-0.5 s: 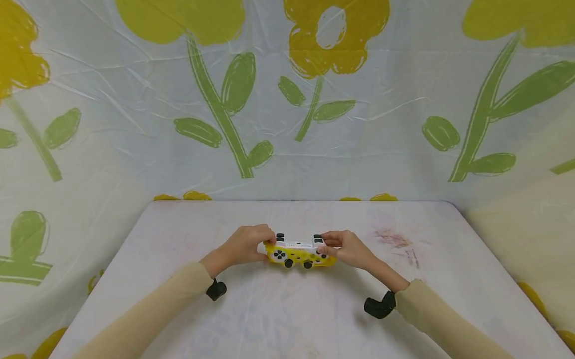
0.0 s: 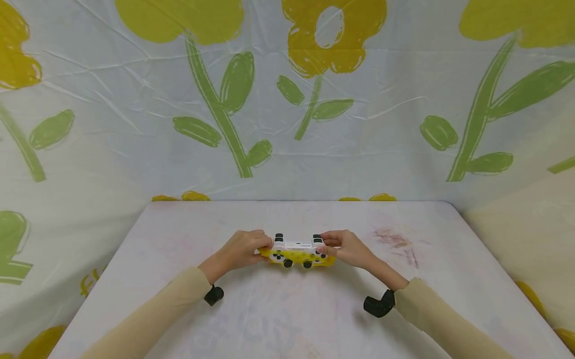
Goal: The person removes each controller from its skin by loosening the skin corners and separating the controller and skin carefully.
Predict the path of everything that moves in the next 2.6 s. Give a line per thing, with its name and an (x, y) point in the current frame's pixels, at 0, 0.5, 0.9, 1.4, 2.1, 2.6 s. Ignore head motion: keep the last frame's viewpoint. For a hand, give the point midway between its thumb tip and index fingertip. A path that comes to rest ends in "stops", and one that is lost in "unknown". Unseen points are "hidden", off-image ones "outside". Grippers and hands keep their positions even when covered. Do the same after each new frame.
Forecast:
left hand: (278, 257) (274, 261) (274, 265) (276, 257) (278, 250) (284, 243)

